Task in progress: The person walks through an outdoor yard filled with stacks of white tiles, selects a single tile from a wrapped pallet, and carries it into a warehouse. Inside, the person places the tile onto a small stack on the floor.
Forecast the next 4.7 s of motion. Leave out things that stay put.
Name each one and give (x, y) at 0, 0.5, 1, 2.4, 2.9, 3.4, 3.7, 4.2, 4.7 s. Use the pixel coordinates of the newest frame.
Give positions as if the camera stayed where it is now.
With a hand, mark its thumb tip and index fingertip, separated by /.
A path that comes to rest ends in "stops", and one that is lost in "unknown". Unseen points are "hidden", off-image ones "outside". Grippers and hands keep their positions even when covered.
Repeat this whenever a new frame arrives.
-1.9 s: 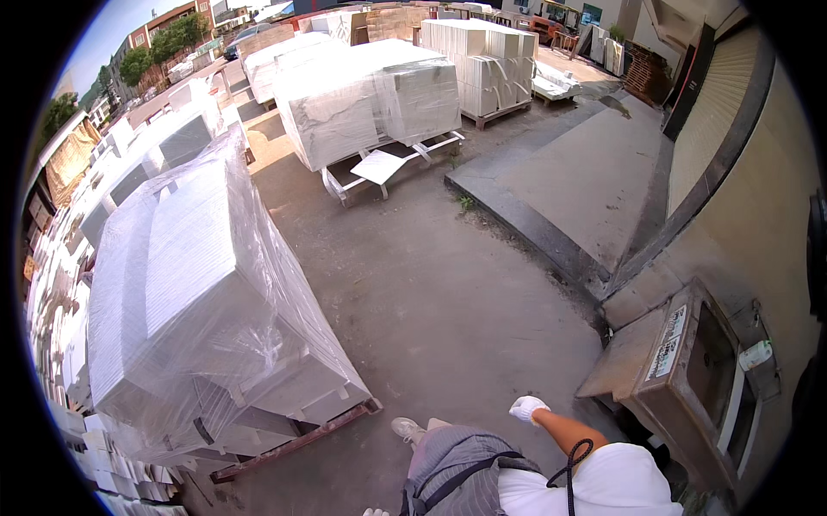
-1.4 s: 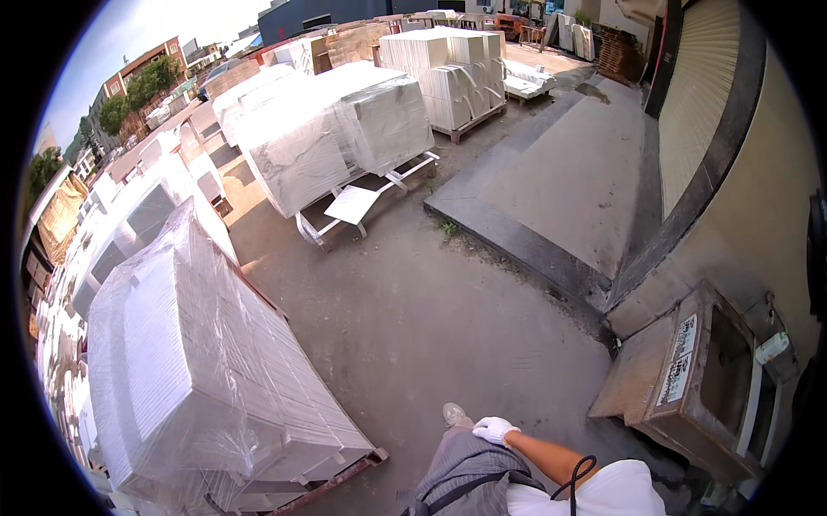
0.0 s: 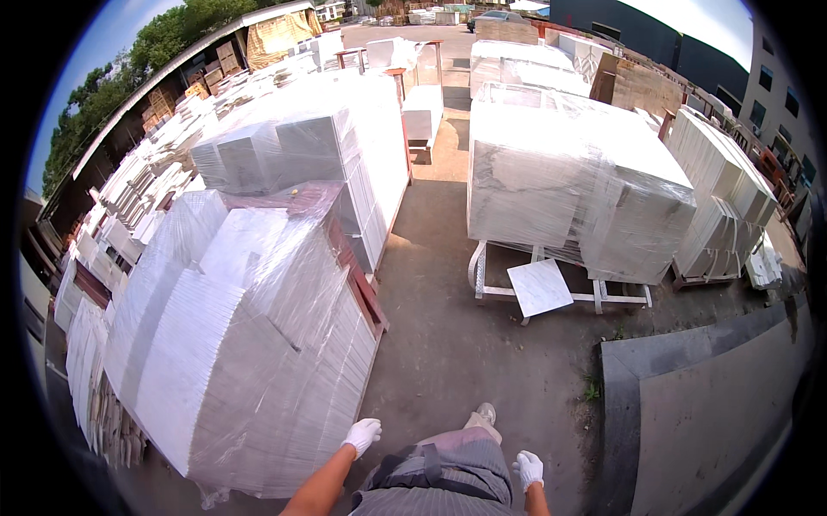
left hand: (376, 426)/(379, 425) (399, 427)/(400, 425) (402, 437)/(402, 436) (408, 421)/(407, 420) (409, 417)/(408, 416) (413, 408)/(413, 409) (412, 411)/(411, 411) (415, 406)/(412, 405) (460, 377)/(454, 372)
right hand: (520, 455)/(520, 452) (570, 370)/(569, 369) (532, 371)/(532, 369) (529, 361)/(528, 361) (534, 366)/(533, 366) unknown

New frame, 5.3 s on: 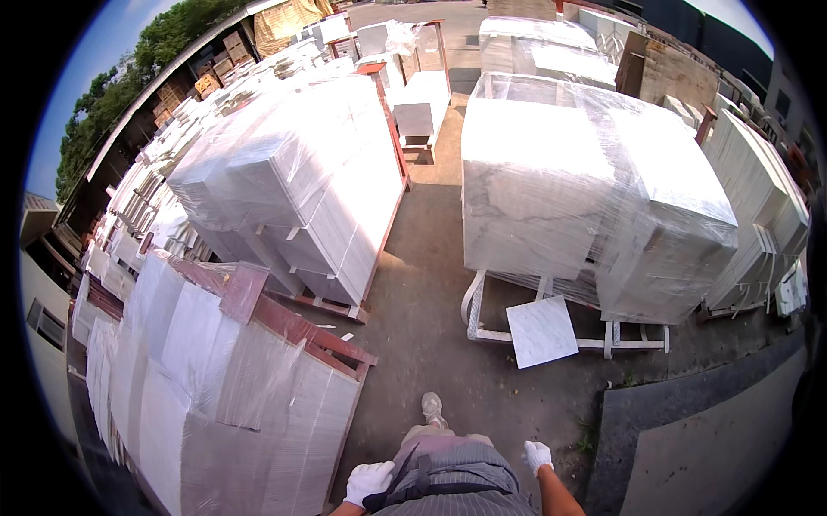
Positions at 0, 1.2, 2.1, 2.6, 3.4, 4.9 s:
left hand: (392, 475)/(393, 467) (363, 316)/(364, 315) unknown
right hand: (527, 442)/(525, 447) (447, 264)/(449, 271) (425, 138)/(424, 143) (442, 106)/(442, 110) (440, 78)/(441, 82) (386, 27)/(382, 24)

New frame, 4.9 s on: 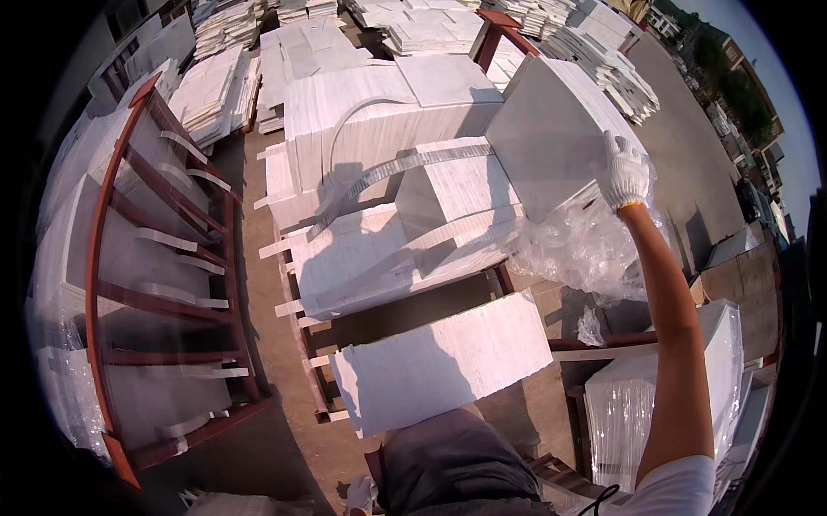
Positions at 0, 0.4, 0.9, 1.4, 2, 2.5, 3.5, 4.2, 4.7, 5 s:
square white marble tile: (548, 139) (545, 136) (507, 128) (533, 139) (543, 143) (544, 142) (442, 288) (382, 360) (426, 394) (434, 387)
left hand: (370, 477)/(375, 478) (397, 474)/(399, 474) (390, 429)/(388, 425) (529, 212)/(519, 194) (556, 302)/(549, 284) (411, 402)/(402, 395) (380, 350)/(389, 352) (327, 437)/(339, 435) (379, 428)/(383, 432) (393, 409)/(392, 416)
right hand: (600, 165)/(608, 138) (603, 148)/(609, 139) (548, 154)/(551, 140) (586, 148)/(585, 131) (580, 134)/(586, 124) (565, 120)/(574, 124) (548, 269)/(537, 269) (470, 337)/(460, 341) (485, 365)/(486, 376) (484, 367)/(490, 381)

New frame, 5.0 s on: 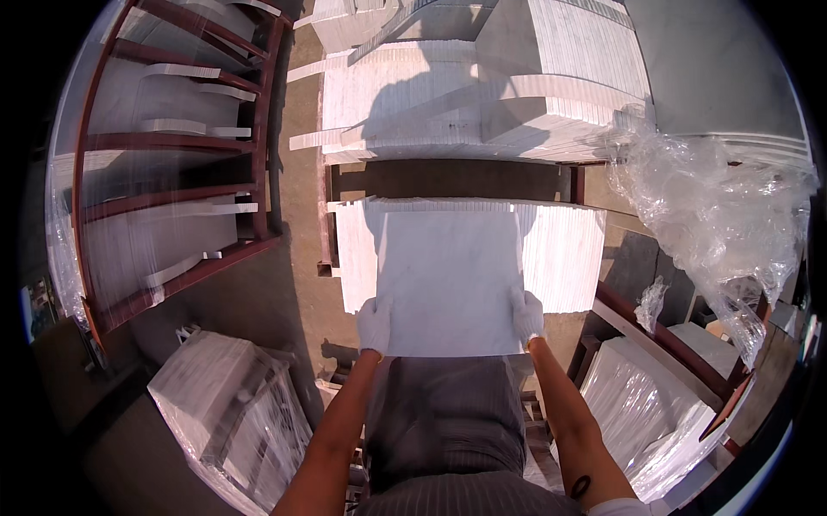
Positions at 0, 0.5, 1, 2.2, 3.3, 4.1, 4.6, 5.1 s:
square white marble tile: (450, 283) (452, 272) (456, 275) (449, 278) (424, 309) (410, 361) (373, 398) (297, 387)
left hand: (389, 298)/(385, 304) (397, 281)/(394, 297) (397, 283)/(395, 303) (483, 326)/(483, 298) (355, 313)/(361, 332) (361, 356)/(371, 366) (338, 403)/(353, 406) (280, 394)/(290, 398)
right hand: (517, 288)/(516, 307) (517, 280)/(519, 298) (511, 290)/(504, 293) (522, 288)/(498, 301) (465, 328)/(464, 326) (454, 384)/(459, 367) (399, 410)/(405, 391) (303, 397)/(315, 388)

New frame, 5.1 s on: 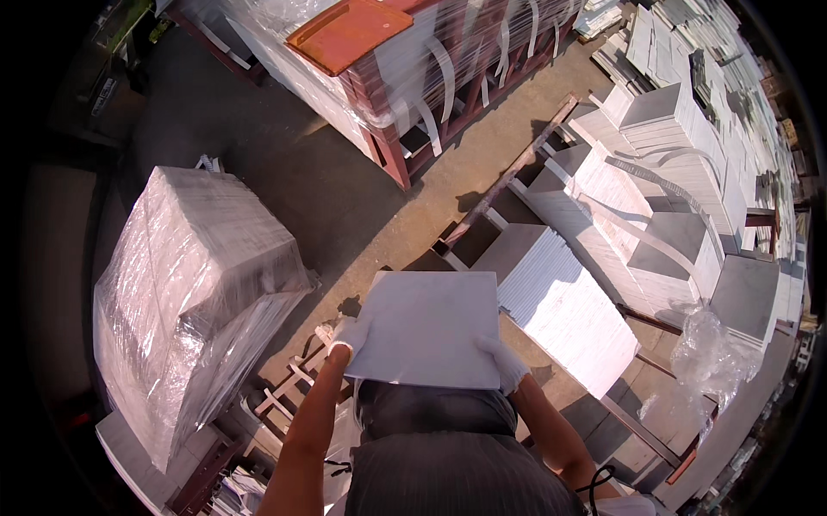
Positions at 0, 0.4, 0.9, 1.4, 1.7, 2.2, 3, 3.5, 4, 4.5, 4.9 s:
square white marble tile: (426, 328) (359, 276) (277, 204) (248, 148) (232, 127) (205, 134) (160, 76) (145, 83) (123, 88) (115, 71) (123, 62)
left hand: (369, 319)/(358, 328) (308, 253)/(296, 265) (232, 193)/(225, 196) (218, 148)/(213, 162) (206, 127)/(201, 144) (190, 131)/(188, 148) (129, 106)/(135, 112) (121, 115)/(126, 119) (108, 115)/(112, 118) (99, 96)/(103, 98) (109, 87)/(113, 88)
right hand: (480, 342)/(470, 340) (400, 287)/(391, 287) (310, 193)/(305, 201) (271, 124)/(268, 129) (250, 105)/(248, 109) (219, 109)/(219, 117) (192, 48)/(196, 57) (167, 50)/(177, 62) (140, 57)/(146, 64) (129, 50)/(130, 56) (129, 46)/(130, 49)

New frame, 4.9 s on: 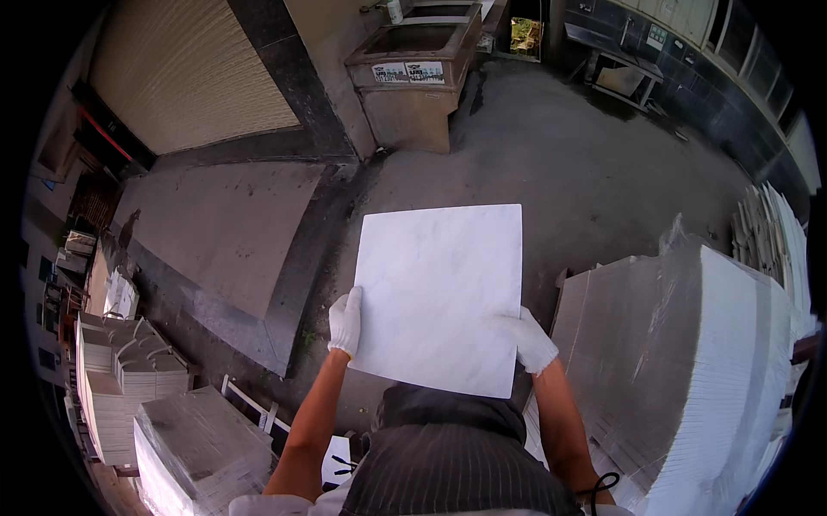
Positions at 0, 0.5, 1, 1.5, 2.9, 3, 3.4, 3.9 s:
square white marble tile: (439, 297) (523, 159) (580, 115) (598, 134) (557, 165) (556, 167) (553, 170) (555, 174)
left hand: (356, 290)/(363, 308) (548, 173)/(556, 154) (546, 89)/(544, 101) (589, 101)/(582, 107) (585, 128)/(577, 136) (585, 129)/(577, 137) (584, 133)/(575, 141) (583, 137)/(576, 145)
right hand: (490, 319)/(483, 314) (547, 182)/(543, 181) (607, 130)/(603, 133) (621, 172)/(613, 183) (526, 212)/(517, 221) (522, 214)/(515, 223) (517, 216)/(510, 226) (524, 214)/(523, 223)

